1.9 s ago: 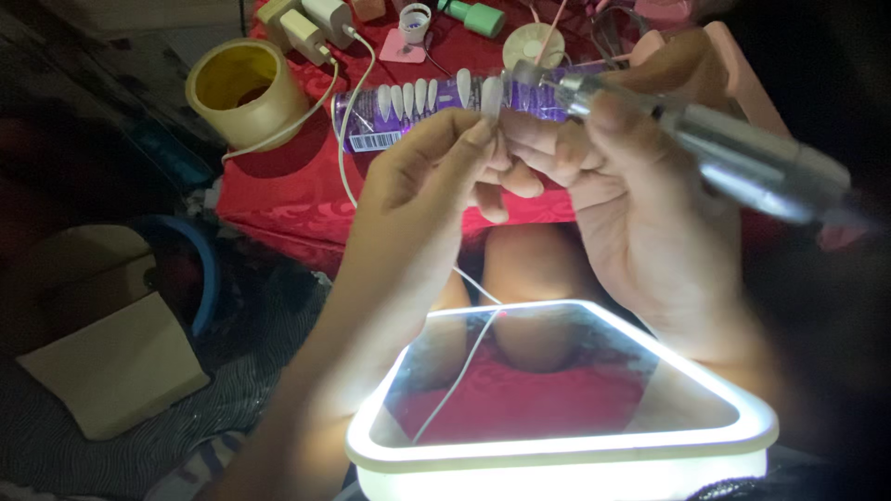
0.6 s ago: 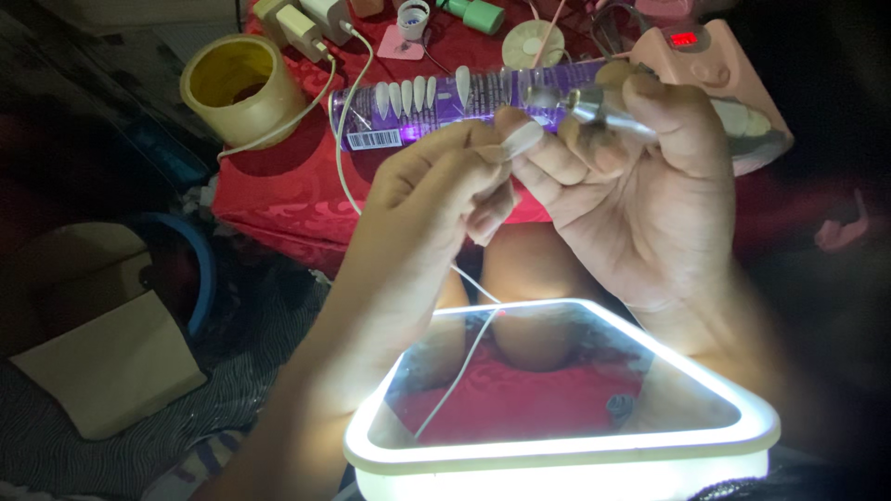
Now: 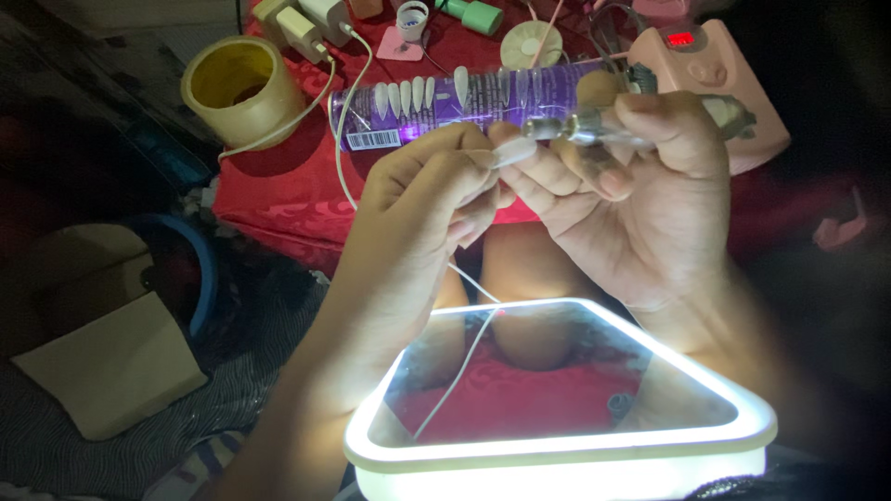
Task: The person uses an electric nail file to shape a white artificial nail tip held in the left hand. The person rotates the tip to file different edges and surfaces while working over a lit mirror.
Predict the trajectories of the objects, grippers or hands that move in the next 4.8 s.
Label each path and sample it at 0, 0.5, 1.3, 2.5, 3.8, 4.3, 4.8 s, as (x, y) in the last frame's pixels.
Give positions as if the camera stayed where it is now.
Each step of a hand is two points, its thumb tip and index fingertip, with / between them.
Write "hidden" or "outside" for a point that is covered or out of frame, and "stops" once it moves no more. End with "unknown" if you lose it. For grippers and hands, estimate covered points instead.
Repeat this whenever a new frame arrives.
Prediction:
silver electric nail file: (647, 125) (644, 125) (644, 129) (661, 245) (678, 269) (676, 263) (665, 87)
white artificial nail tip: (512, 150) (518, 148) (512, 136) (423, 128) (436, 170) (444, 159) (474, 111)
left hand: (483, 163)/(493, 194) (483, 161)/(489, 195) (485, 155)/(475, 194) (402, 111)/(428, 141) (421, 180)/(446, 200) (421, 173)/(418, 205) (474, 148)/(497, 161)
right hand: (635, 95)/(626, 163) (633, 93)/(629, 166) (633, 98)/(628, 167) (553, 240)/(521, 204) (548, 236)/(528, 216) (553, 227)/(530, 214) (534, 102)/(545, 65)

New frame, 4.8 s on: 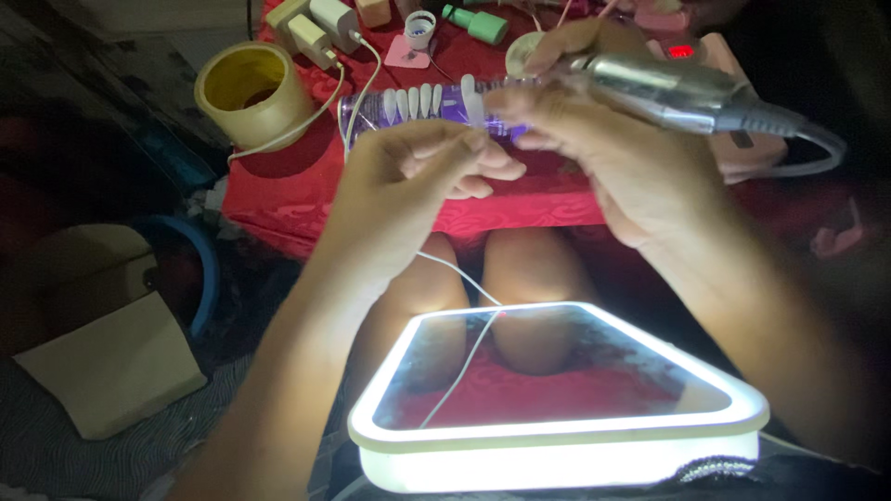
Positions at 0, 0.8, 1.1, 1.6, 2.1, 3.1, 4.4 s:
silver electric nail file: (651, 89) (606, 127) (609, 125) (697, 110) (667, 155) (654, 158) (658, 152)
white artificial nail tip: (475, 111) (478, 160) (492, 165) (482, 153) (483, 149) (485, 155) (494, 160)
left hand: (475, 146)/(496, 160) (474, 153)/(481, 171) (495, 174)/(505, 191) (482, 165)/(501, 211) (490, 163)/(511, 200) (498, 172)/(504, 200) (487, 176)/(516, 206)
right hand: (531, 103)/(541, 69) (492, 158)/(507, 112) (505, 158)/(507, 139) (637, 73)/(584, 97) (568, 157)/(557, 144) (552, 162)/(556, 157) (564, 142)/(563, 158)

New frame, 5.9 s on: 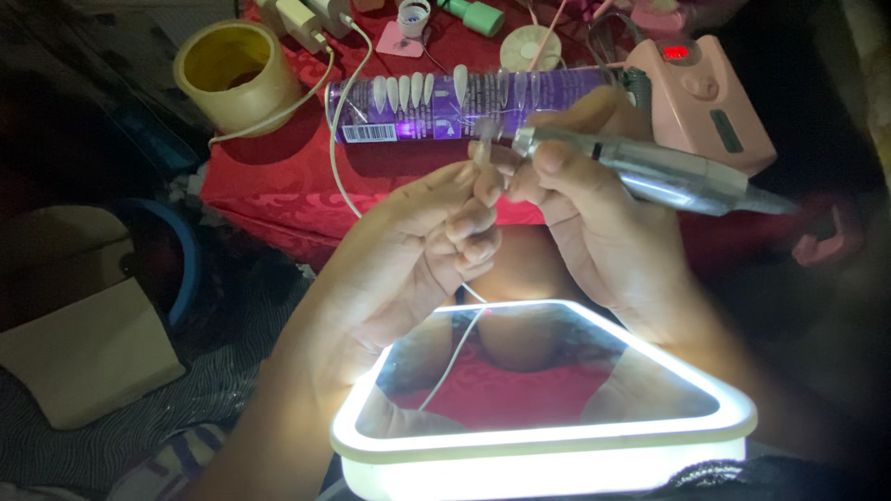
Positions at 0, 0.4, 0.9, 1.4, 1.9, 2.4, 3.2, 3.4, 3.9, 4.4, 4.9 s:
silver electric nail file: (651, 170) (651, 171) (649, 175) (649, 191) (650, 185) (665, 187) (648, 188) (649, 188) (663, 173) (659, 158) (681, 165)
white artificial nail tip: (482, 150) (479, 153) (480, 149) (472, 151) (477, 154) (485, 146) (481, 154) (484, 155) (477, 145) (476, 149) (498, 175)
left hand: (479, 186)/(486, 199) (466, 178)/(493, 184) (456, 182)/(452, 199) (448, 186)/(448, 193) (463, 168)/(478, 205) (471, 159)/(490, 215) (472, 164)/(493, 214) (473, 170)/(494, 216) (471, 166)/(498, 205) (479, 168)/(499, 205) (483, 186)/(479, 236)
right hand: (550, 155)/(555, 153) (556, 167)/(536, 191) (544, 166)/(553, 147) (536, 193)/(538, 156) (545, 177)/(554, 157) (567, 154)/(572, 130) (541, 181)/(560, 162) (539, 178)/(551, 159) (573, 166)/(559, 166) (560, 144)/(560, 163) (592, 121)/(595, 75)

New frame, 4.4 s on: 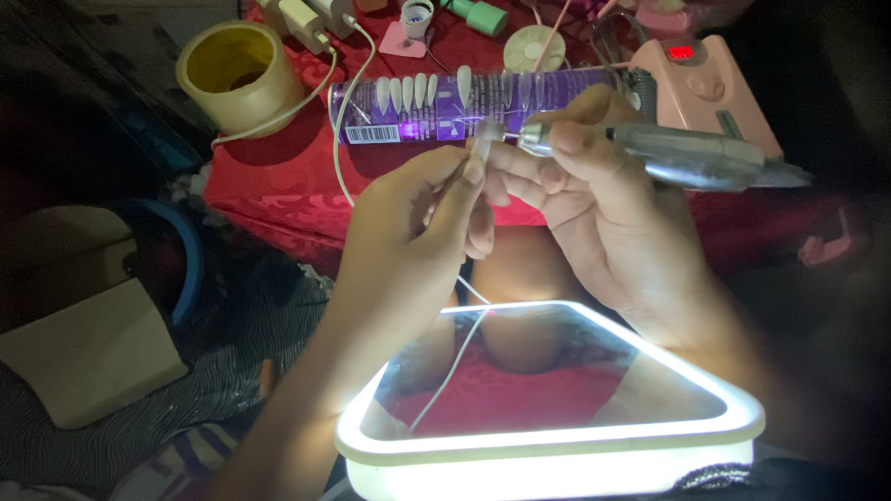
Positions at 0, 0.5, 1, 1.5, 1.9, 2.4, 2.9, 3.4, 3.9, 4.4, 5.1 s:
silver electric nail file: (665, 153) (688, 160) (636, 145) (645, 126) (615, 115) (560, 44) (551, 27) (575, 36) (563, 88) (703, 67) (708, 110)
white artificial nail tip: (480, 145) (503, 172) (503, 149) (493, 144) (489, 150) (480, 85) (475, 82) (477, 82) (481, 82) stops
clear artificial nail tip: (507, 88) (507, 88) hidden hidden hidden hidden hidden hidden hidden (558, 94) (485, 132)
left hand: (482, 164)/(502, 201) (486, 182)/(483, 232) (505, 139)/(502, 143) (497, 163)/(467, 97) (495, 167)/(465, 124) (484, 164)/(445, 80) (494, 162)/(471, 70) (492, 162)/(449, 120) (498, 162)/(459, 118) (470, 129)/(445, 73) (481, 158)/(504, 167)
right hand: (566, 139)/(565, 159) (597, 116)/(600, 70) (514, 161)/(545, 109) (512, 138)/(545, 98) (494, 139)/(519, 98) (481, 73)/(501, 45) (484, 58)/(497, 18) (500, 55)/(521, 33) (509, 94)/(526, 57) (582, 79)/(628, 29) (629, 74)/(578, 78)

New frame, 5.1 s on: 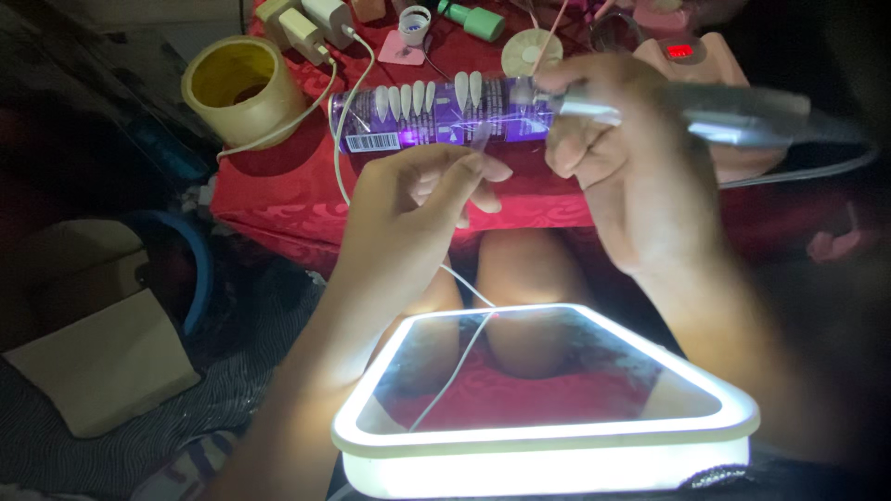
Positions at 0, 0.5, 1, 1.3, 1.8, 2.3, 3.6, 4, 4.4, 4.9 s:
silver electric nail file: (696, 111) (669, 161) (659, 165) (665, 170) (678, 173) (660, 175) (670, 170) (666, 178) (663, 183) (673, 181)
left hand: (479, 163)/(502, 172) (486, 154)/(505, 161) (498, 167)/(504, 175) (496, 176)/(489, 184) (478, 173)/(465, 182) (488, 186)/(478, 182) (485, 173)/(505, 177) (494, 174)/(493, 172) (483, 171)/(508, 180) (479, 162)/(513, 181)
right hand: (617, 79)/(570, 84) (550, 158)/(549, 136) (533, 154)/(572, 135) (531, 164)/(567, 147) (558, 152)/(578, 129) (523, 160)/(562, 143) (541, 166)/(571, 152) (532, 171)/(562, 149) (530, 167)/(566, 149) (539, 172)/(570, 152)

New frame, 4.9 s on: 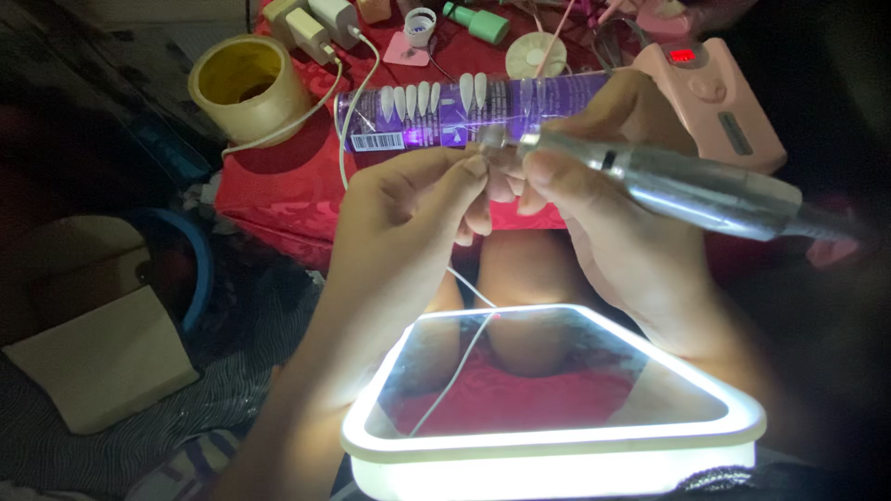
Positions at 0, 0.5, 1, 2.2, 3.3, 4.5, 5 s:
left hand: (482, 161)/(516, 180) (489, 170)/(515, 170) (487, 162)/(521, 178) (480, 156)/(510, 184) (480, 161)/(515, 190) (476, 158)/(503, 181) (480, 177)/(488, 177)

